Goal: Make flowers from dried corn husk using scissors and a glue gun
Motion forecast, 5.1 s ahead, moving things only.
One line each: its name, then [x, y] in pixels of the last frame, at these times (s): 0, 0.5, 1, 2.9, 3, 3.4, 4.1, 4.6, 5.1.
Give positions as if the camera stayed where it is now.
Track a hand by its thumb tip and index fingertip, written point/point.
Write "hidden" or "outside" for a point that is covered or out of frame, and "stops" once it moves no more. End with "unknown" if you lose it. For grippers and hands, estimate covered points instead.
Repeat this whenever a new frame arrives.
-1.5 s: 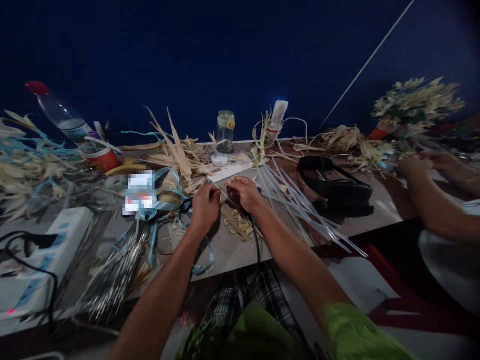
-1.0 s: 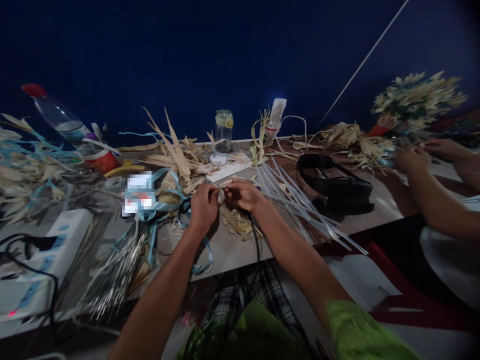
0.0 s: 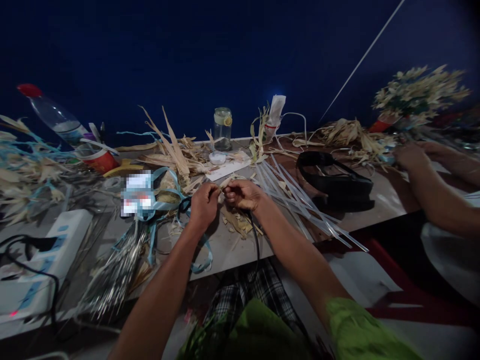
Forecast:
small corn husk petal: [221, 195] [222, 189] stops

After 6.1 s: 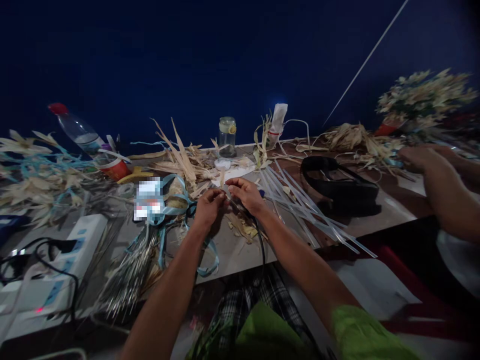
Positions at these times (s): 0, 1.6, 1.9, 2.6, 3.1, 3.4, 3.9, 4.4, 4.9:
small corn husk petal: [223, 182] [227, 147] [224, 151] [227, 155] hidden hidden hidden hidden hidden
right hand: [228, 188]/[227, 185] [225, 152]/[225, 157] [224, 155]/[224, 160] [226, 158]/[227, 157] [228, 163]/[230, 156] unknown

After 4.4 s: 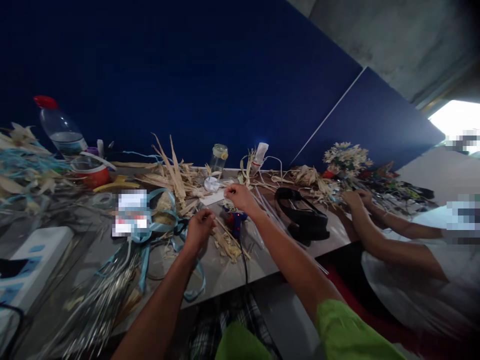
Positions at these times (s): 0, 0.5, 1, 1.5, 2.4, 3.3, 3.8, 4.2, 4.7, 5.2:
long dried corn husk strip: [223, 243] [223, 243] [223, 231] [221, 217] [218, 233] [213, 221] [211, 222] [212, 224] [207, 218] [198, 220]
blue glue gun: [238, 220] [238, 220] [238, 220] [238, 220] [238, 220] [242, 219] [246, 213] stops
left hand: [216, 215]/[215, 215] [213, 211]/[212, 213] [188, 200]/[193, 206] [203, 203]/[203, 205] [223, 216]/[221, 218] [215, 208]/[208, 203] [215, 209]/[207, 203] [215, 209]/[210, 208] [208, 204]/[203, 206] [195, 197]/[193, 201]
right hand: [225, 194]/[224, 195] [243, 179]/[245, 193] [213, 224]/[215, 223] [219, 219]/[218, 203] [224, 206]/[227, 211] [238, 216]/[245, 208] [245, 218]/[251, 206] [235, 219]/[236, 210] [222, 218]/[218, 216] unknown

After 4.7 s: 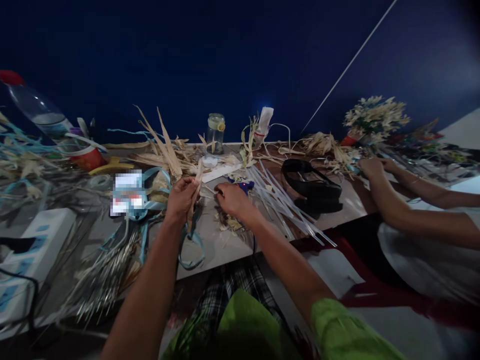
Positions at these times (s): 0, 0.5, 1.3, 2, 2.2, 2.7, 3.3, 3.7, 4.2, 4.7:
long dried corn husk strip: [194, 194] [180, 197] [186, 193] [193, 195] [197, 195] [196, 195] [203, 192] [192, 198] [194, 184] [197, 183]
black-handled scissors: hidden hidden [202, 190] [218, 167] [217, 170] [218, 173] [227, 163] [232, 163] [217, 178] [225, 173]
light blue ribbon: [192, 251] [192, 251] [199, 236] [208, 226] [208, 230] stops
left hand: [200, 181]/[196, 183] [183, 173]/[182, 178] [189, 176]/[185, 179] [201, 181]/[194, 187] [203, 182]/[197, 186] [202, 184]/[195, 188] [208, 183]/[204, 186] [192, 178]/[186, 178] [187, 178]/[180, 179] [181, 172]/[181, 177]

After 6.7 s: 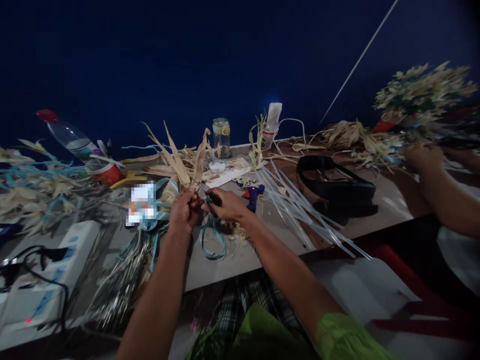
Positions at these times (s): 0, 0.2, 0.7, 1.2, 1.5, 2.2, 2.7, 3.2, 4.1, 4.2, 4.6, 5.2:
long dried corn husk strip: hidden [202, 165] [202, 168] [189, 190] [186, 190] [187, 192] [184, 193] [184, 193] [183, 193] [183, 193] [190, 192] [190, 191]
right hand: [204, 207]/[205, 195] [205, 206]/[205, 193] [209, 205]/[208, 195] [210, 208]/[208, 198] [210, 209]/[208, 201] [209, 208]/[209, 200] [205, 213]/[206, 203] [205, 215]/[206, 205] [206, 214]/[205, 205] [206, 213]/[205, 206] [209, 201]/[211, 196] [207, 209]/[208, 201]

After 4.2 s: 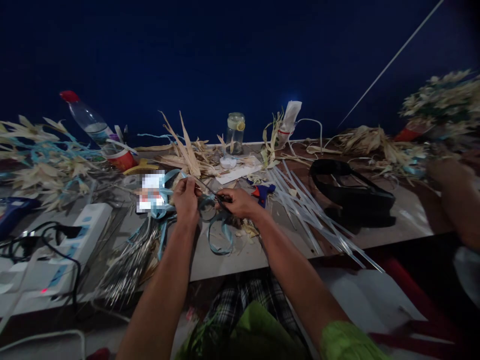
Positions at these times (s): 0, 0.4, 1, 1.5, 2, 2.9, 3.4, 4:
black-handled scissors: [215, 194] [224, 186] [220, 191] [220, 192] [219, 192] [220, 193] stops
right hand: [215, 206]/[214, 199] [220, 195]/[221, 190] [218, 203]/[218, 195] [217, 204]/[218, 198] [217, 204]/[217, 198] [218, 204]/[218, 198] [217, 204]/[217, 198] [219, 201]/[219, 196]

